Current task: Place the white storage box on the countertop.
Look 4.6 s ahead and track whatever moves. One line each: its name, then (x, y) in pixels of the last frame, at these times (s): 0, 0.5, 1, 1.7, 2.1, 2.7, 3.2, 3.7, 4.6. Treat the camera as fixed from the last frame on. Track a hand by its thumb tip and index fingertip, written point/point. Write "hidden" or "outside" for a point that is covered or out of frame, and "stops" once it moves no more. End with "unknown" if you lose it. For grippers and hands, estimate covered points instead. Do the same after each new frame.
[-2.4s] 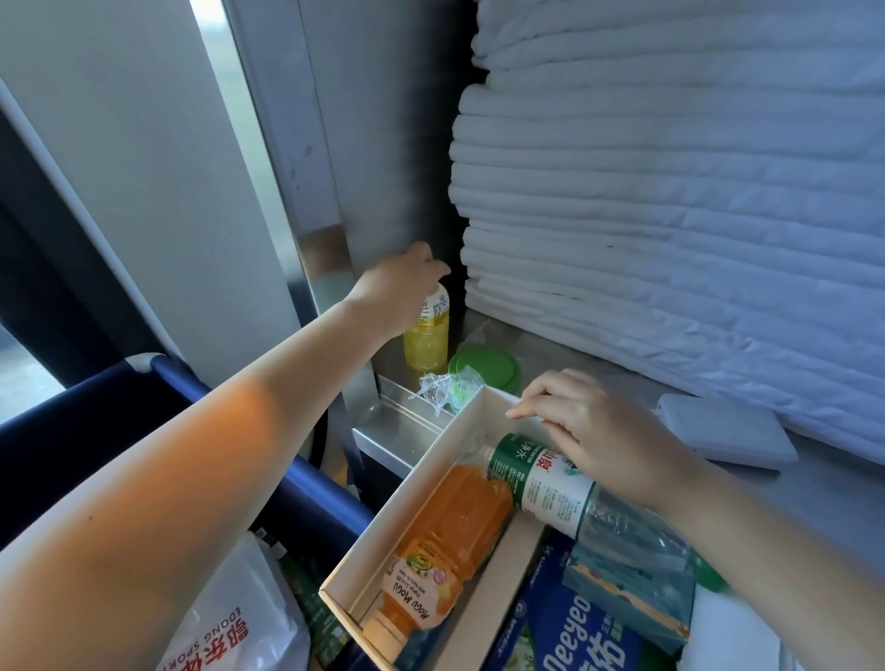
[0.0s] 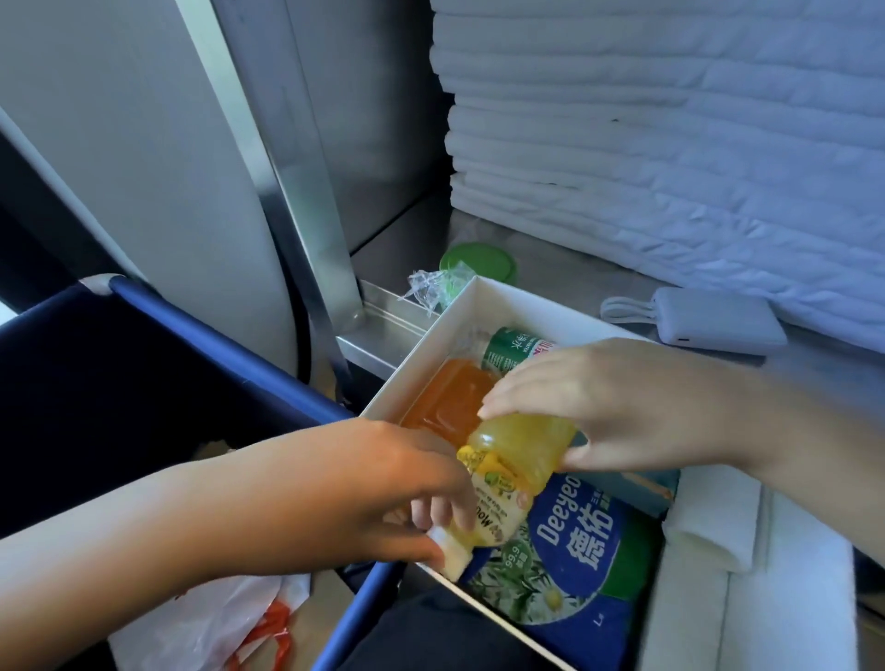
white storage box: (602, 491) (602, 491) (602, 491) (602, 491) (584, 484) (583, 483) (577, 480) stops
yellow juice bottle: (506, 470) (503, 489) (495, 494) (494, 478) stops
white power bank with cable loop: (716, 321) (716, 321) (716, 321) (716, 321) (716, 321) (716, 321) (707, 314) (711, 323) (702, 262)
left hand: (464, 551)/(488, 517) (485, 562)/(538, 521) (478, 542)/(521, 514) (496, 389)/(526, 305) (513, 353)/(530, 275) (514, 352)/(534, 270) (516, 353)/(531, 268) (514, 358)/(529, 270) (521, 339)/(538, 266)

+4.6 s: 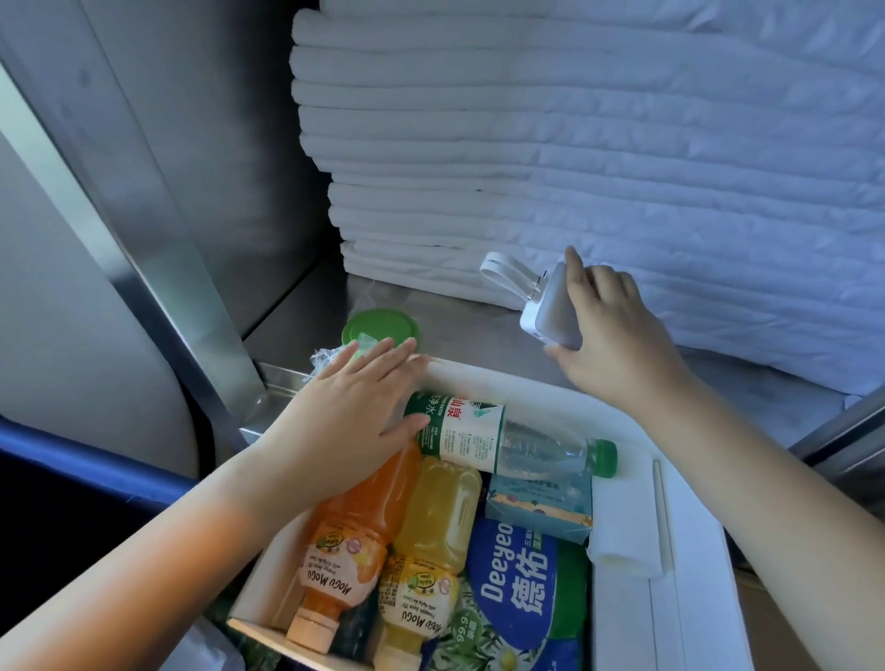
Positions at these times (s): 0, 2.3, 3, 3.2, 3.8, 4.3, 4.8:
white storage box: (498, 540) (515, 555) stops
yellow juice bottle: (430, 552) hidden (419, 573) stops
white power bank with cable loop: (570, 307) hidden (571, 588) (572, 586) (565, 595) (564, 607) (565, 602)

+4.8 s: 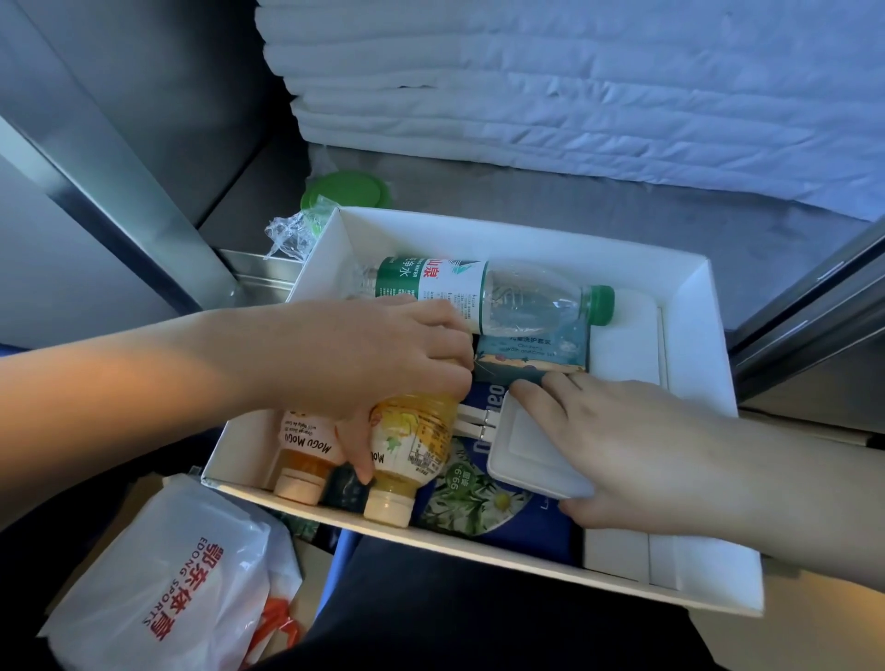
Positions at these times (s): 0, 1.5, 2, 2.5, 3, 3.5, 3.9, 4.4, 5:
yellow juice bottle: (413, 432) hidden hidden (409, 416) (414, 429) (418, 429) (424, 435) (416, 413) (416, 413)
white power bank with cable loop: (556, 445) (545, 450) (519, 444) (506, 440) (505, 441) (502, 436) (504, 437) (519, 439) (519, 439)
right hand: (545, 492)/(492, 379) (553, 492)/(487, 370) (514, 478)/(473, 375) (514, 486)/(498, 396) (519, 475)/(514, 404) (515, 482)/(509, 402) (518, 486)/(508, 398) (564, 320)/(556, 256) (549, 301)/(540, 190)

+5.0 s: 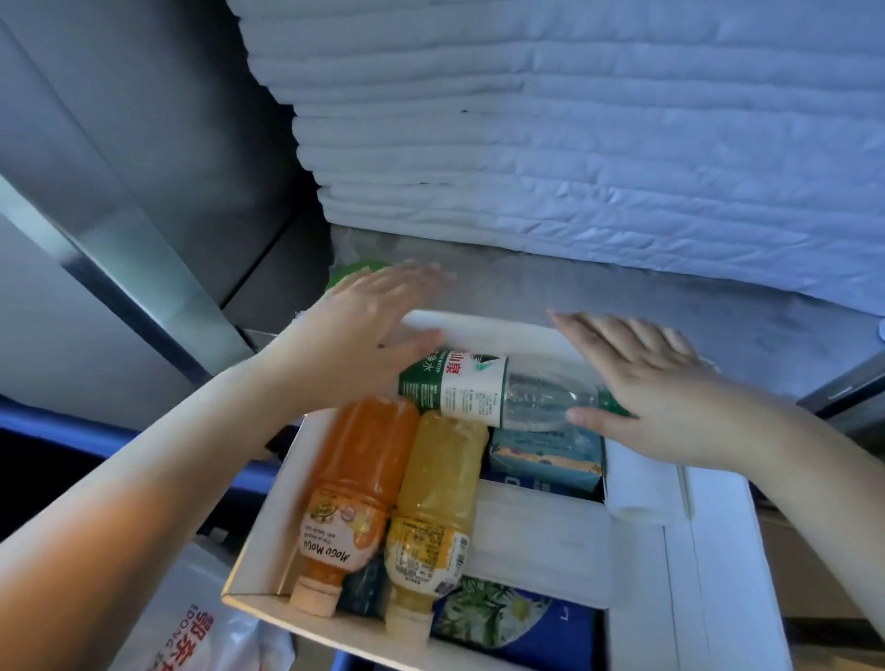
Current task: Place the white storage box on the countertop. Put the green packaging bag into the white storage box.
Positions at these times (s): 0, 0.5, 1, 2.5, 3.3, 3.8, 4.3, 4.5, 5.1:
white storage box: (514, 505) (517, 496) (516, 491) (520, 488) (520, 501) (509, 503) (515, 504) (512, 505) (516, 510)
green round container in plastic wrap: (355, 275) (376, 285) (413, 282) (465, 291) (497, 255) (555, 554) (543, 532) (535, 522) (535, 522)
left hand: (449, 329)/(458, 264) (421, 306)/(417, 236) (448, 306)/(443, 246) (471, 318)/(512, 250) (502, 277)/(563, 209) (524, 608)/(647, 507) (552, 582)/(623, 482) (515, 593)/(598, 418) (483, 424)/(472, 307)

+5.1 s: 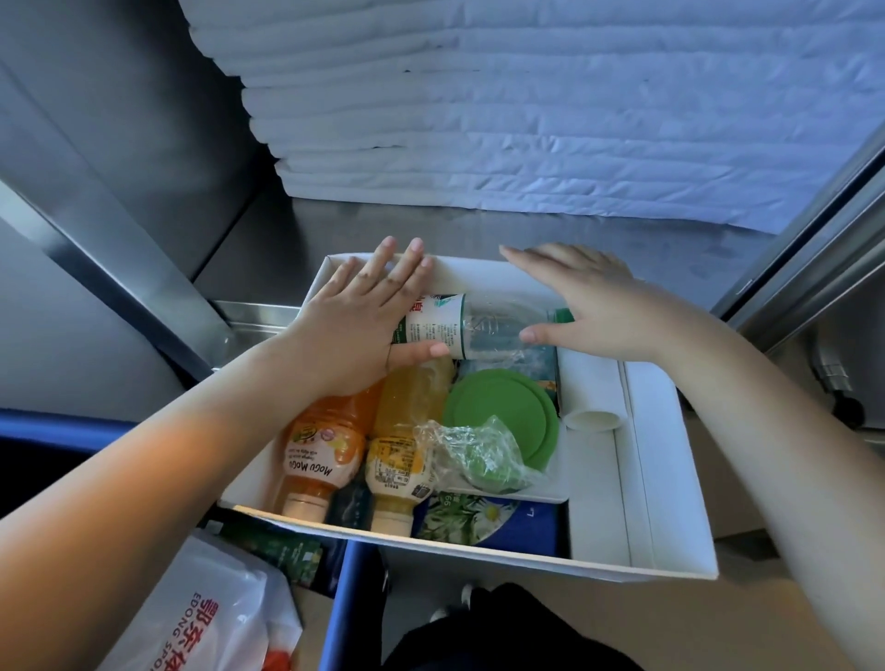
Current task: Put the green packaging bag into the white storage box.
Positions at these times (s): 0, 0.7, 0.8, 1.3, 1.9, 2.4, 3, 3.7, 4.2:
white storage box: (477, 415) (465, 406) (476, 438) (476, 476) (445, 468) (443, 454) (441, 490) hidden hidden
yellow juice bottle: (408, 436) (408, 436) (408, 436) (408, 436) (387, 445) (388, 442) (395, 437) hidden hidden
green round container in plastic wrap: (498, 427) (498, 427) (498, 427) (498, 427) (492, 435) (492, 436) (501, 426) outside hidden
left hand: (442, 345)/(427, 249) (445, 339)/(428, 254) (450, 336)/(429, 255) (369, 525)/(352, 497) (365, 518)/(331, 493) (314, 483)/(334, 506) (288, 441)/(324, 495) unknown
right hand: (516, 328)/(503, 238) (520, 600)/(533, 497) (526, 556)/(582, 546) (516, 542)/(597, 550) (533, 542)/(568, 526) (614, 532)/(595, 558) (668, 491)/(627, 561) unknown

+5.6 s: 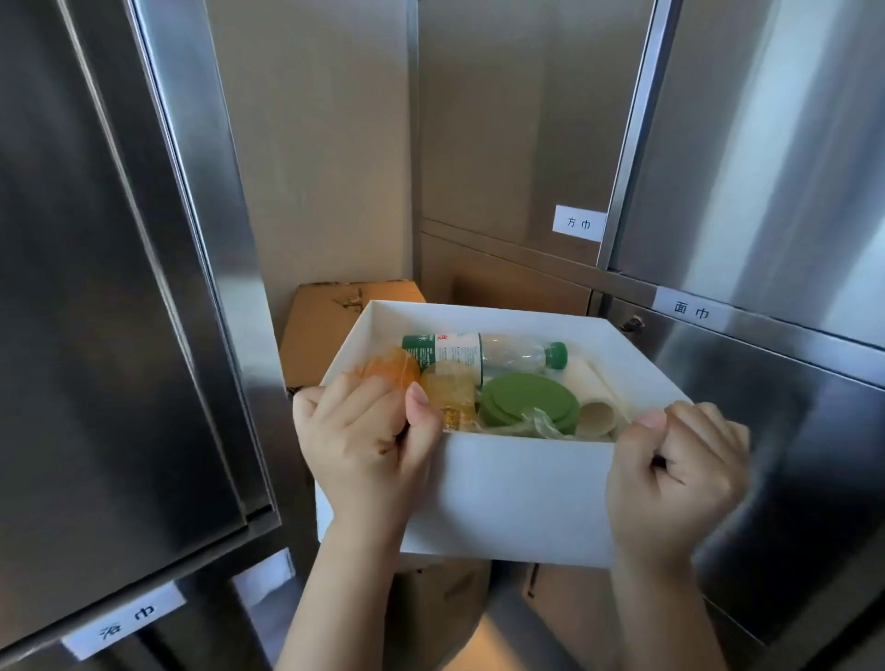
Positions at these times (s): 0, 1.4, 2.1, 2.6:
white storage box: (498, 429) (430, 309) (408, 293) (389, 274)
yellow juice bottle: (451, 398) (401, 304) (381, 286) (363, 267)
green round container in plastic wrap: (527, 407) (441, 298) (416, 281) (394, 262)
left hand: (393, 370)/(398, 439) (378, 295)/(380, 331) (411, 313)/(372, 278) (391, 293)/(354, 267)
right hand: (666, 404)/(652, 471) (493, 282)/(484, 311) (433, 313)/(448, 277) (409, 296)/(422, 259)

